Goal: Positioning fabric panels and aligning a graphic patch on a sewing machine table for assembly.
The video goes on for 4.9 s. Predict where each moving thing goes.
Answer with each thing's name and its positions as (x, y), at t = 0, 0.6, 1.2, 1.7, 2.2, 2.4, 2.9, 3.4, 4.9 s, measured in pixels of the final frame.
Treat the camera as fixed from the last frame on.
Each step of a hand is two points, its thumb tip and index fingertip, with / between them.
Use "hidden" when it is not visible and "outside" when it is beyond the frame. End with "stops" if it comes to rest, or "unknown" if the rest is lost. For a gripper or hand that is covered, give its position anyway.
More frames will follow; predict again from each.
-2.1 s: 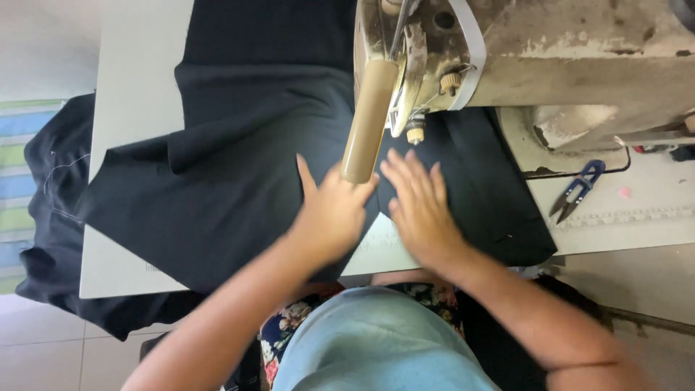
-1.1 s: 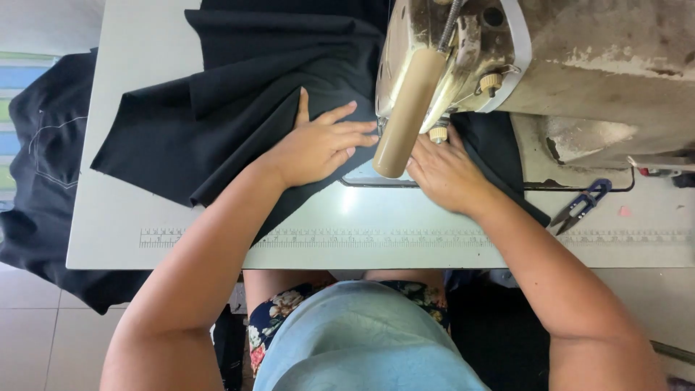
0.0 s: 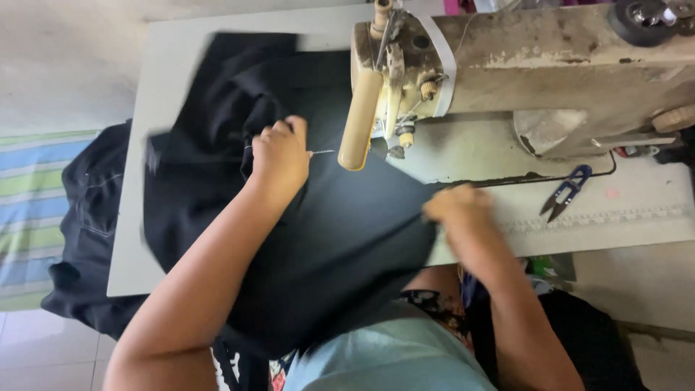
black fabric garment with white stitching: (309, 206) (355, 215) (361, 206) (367, 197) (368, 194) (366, 192) (341, 192) (334, 180) (324, 152)
left hand: (312, 147)/(302, 120) (346, 210)/(363, 174) (361, 201)/(359, 171) (353, 222)/(365, 183) (365, 199)/(364, 167) (362, 201)/(361, 184) (359, 299)/(366, 230) (366, 259)/(373, 215) (368, 222)/(371, 183)
right hand: (435, 222)/(426, 218) (433, 205)/(429, 173) (442, 170)/(431, 142) (415, 200)/(404, 168) (419, 158)/(411, 142) (397, 198)/(385, 169) (401, 192)/(384, 165) (394, 204)/(380, 176) (402, 161)/(401, 148)

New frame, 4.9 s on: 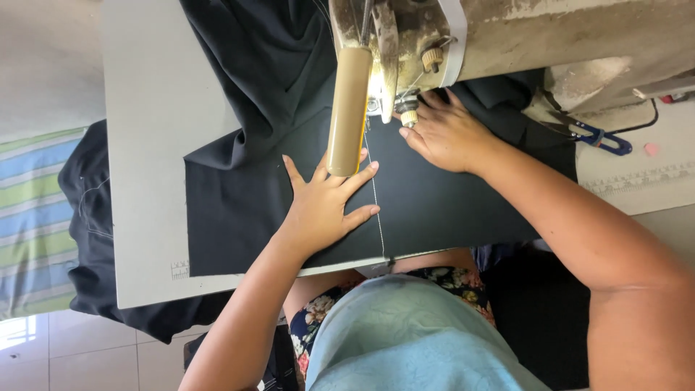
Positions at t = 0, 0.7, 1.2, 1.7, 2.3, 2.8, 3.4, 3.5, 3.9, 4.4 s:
black fabric garment with white stitching: (320, 136) (300, 114) (323, 124) (308, 106) (281, 82) (256, 31) (248, 83) (238, 111) (231, 135) (234, 182)
blue thread snips: (595, 138) (624, 128) (632, 134) (632, 134) (632, 134) (632, 134) (649, 130) (643, 133) (484, 153) (379, 136)
left hand: (376, 210)/(376, 165) (372, 180)/(370, 140) (354, 205)/(375, 189) (354, 174)/(363, 172) (342, 132)/(358, 128) (332, 97)/(332, 80) (253, 60)/(239, 31) (238, 75)/(222, 45) (217, 127)/(191, 107) (239, 212)/(199, 211)
right hand: (408, 135)/(406, 120) (598, 165)/(597, 132) (436, 169)/(429, 139) (432, 134)/(432, 111) (434, 100)/(446, 104) (566, 127)/(560, 122) (642, 144)/(646, 144) (647, 140)/(654, 137) (481, 164)/(496, 151) (374, 157)/(388, 151)

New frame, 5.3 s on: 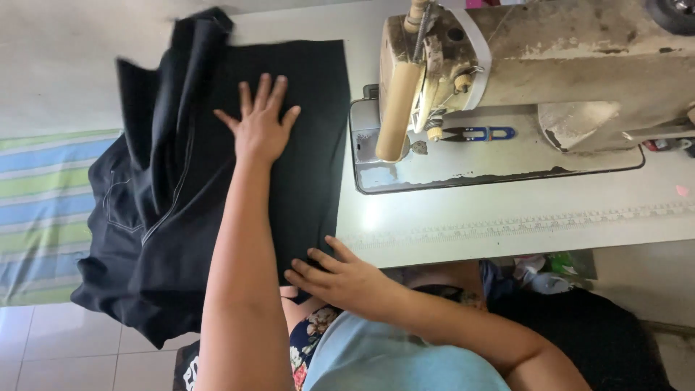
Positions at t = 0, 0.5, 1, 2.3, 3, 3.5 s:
black fabric garment with white stitching: (223, 179) (276, 183) (270, 178) (297, 171) (294, 187) (302, 191)
blue thread snips: (476, 134) (476, 134) (476, 134) (491, 132) (553, 135) (553, 135)
left hand: (294, 108)/(280, 87) (319, 120)/(318, 98) (371, 124)/(377, 84) (350, 81)/(345, 61) (329, 103)/(316, 81) (335, 116)/(322, 92)
right hand: (312, 286)/(295, 267) (382, 224)/(371, 203) (388, 212)/(393, 175) (496, 162)/(479, 140) (457, 166)/(453, 150) (441, 172)/(450, 145)

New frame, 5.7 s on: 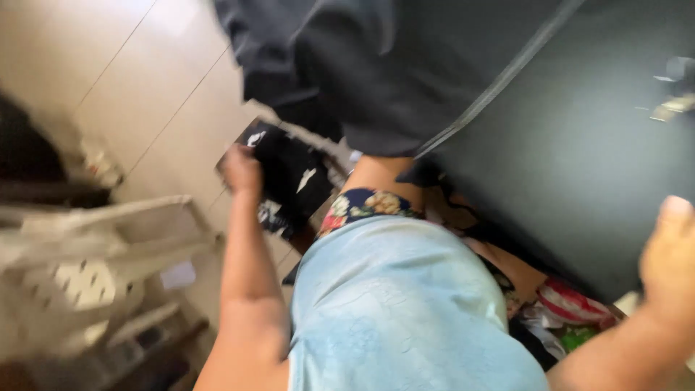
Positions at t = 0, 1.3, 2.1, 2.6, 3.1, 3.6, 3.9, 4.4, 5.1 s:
black fabric garment with white stitching: (489, 87) (620, 41) (620, 41) (620, 41) (592, 47) (577, 49) (558, 49) (559, 53) (573, 44)
black pocket patch with white lettering: (277, 174) (590, 193) (569, 195) (559, 174) (557, 171) (533, 169) (524, 159) (521, 160) (530, 159)
left hand: (243, 165)/(248, 151) (568, 154)/(606, 120) (558, 122)/(557, 105) (561, 74)/(567, 57) (555, 67)/(562, 50) (546, 68)/(572, 46) (579, 105)/(603, 102) (623, 165)/(645, 147) (630, 146)/(629, 154)
right hand: (676, 203)/(674, 215) (650, 213)/outside (620, 222)/(638, 196) (645, 190)/(650, 174) (639, 195)/(645, 176) (605, 202)/(621, 181) (581, 195)/(593, 173) (570, 192)/(583, 215) (565, 190)/(586, 212)

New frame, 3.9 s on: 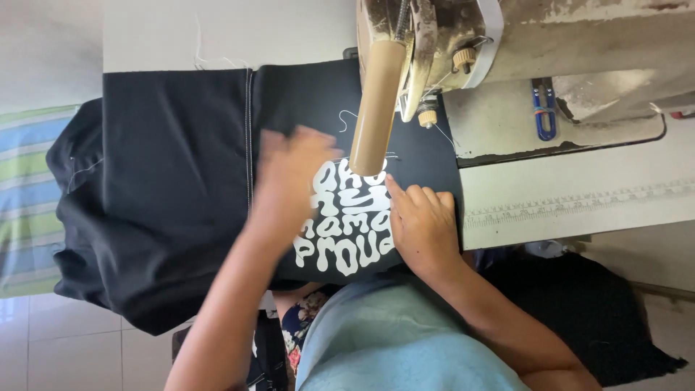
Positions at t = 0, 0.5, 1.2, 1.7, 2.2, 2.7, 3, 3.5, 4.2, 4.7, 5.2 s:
black fabric garment with white stitching: (255, 185) (259, 186) (263, 171) (261, 174) (260, 182) (263, 181) (259, 172) (255, 168) (242, 177) (237, 172) (249, 157)
black pocket patch with white lettering: (342, 215) (348, 219) (364, 209) (361, 210) (346, 215) (341, 214) (336, 192) (336, 182) (320, 183) stops
left hand: (327, 166)/(340, 148) (396, 162)/(392, 145) (383, 153)/(389, 156) (382, 154)/(384, 155) (377, 175)/(380, 172) (382, 196)/(386, 167) (379, 178)/(382, 155) (377, 179)/(386, 142) (382, 165)/(378, 132) (312, 157)/(308, 110) (232, 110)/(223, 83)
right hand: (396, 201)/(388, 181) (386, 208)/(408, 213) (384, 208)/(409, 209) (384, 206)/(403, 215) (387, 203)/(402, 218) (402, 137)/(401, 110) (398, 117)/(406, 113) (522, 118)/(484, 93) (638, 149)/(676, 99) (645, 162)/(661, 115) (412, 218)/(411, 184)

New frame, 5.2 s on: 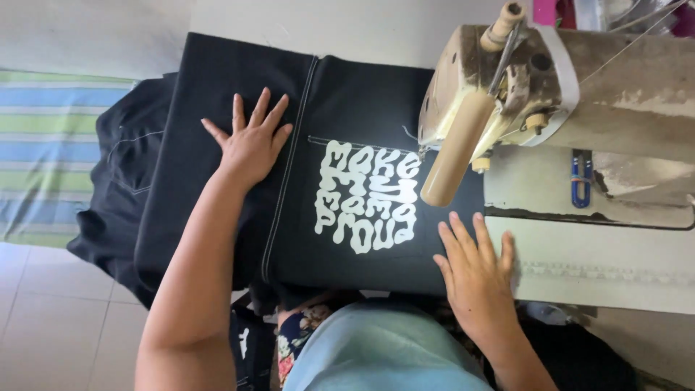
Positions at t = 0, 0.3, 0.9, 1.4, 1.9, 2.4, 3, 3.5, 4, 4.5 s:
black pocket patch with white lettering: (366, 197) (363, 202) (366, 207) (380, 207) (379, 210) (380, 217) (378, 213) (367, 213) (380, 212) (370, 209)
left hand: (290, 124)/(286, 97) (323, 146)/(318, 142) (320, 154)/(313, 148) (316, 156)/(311, 150) (399, 204)/(393, 172) (402, 208)/(392, 174) (325, 165)/(325, 152) (321, 164)/(322, 152) (360, 169)/(369, 159) (378, 259)/(389, 245)
right hand: (436, 258)/(441, 226) (377, 260)/(374, 247) (381, 260)/(380, 254) (385, 262)/(384, 255) (438, 230)/(450, 218) (416, 237)/(425, 227) (422, 262)/(418, 254) (421, 257)/(419, 251) (442, 243)/(419, 239) (413, 250)/(414, 242)

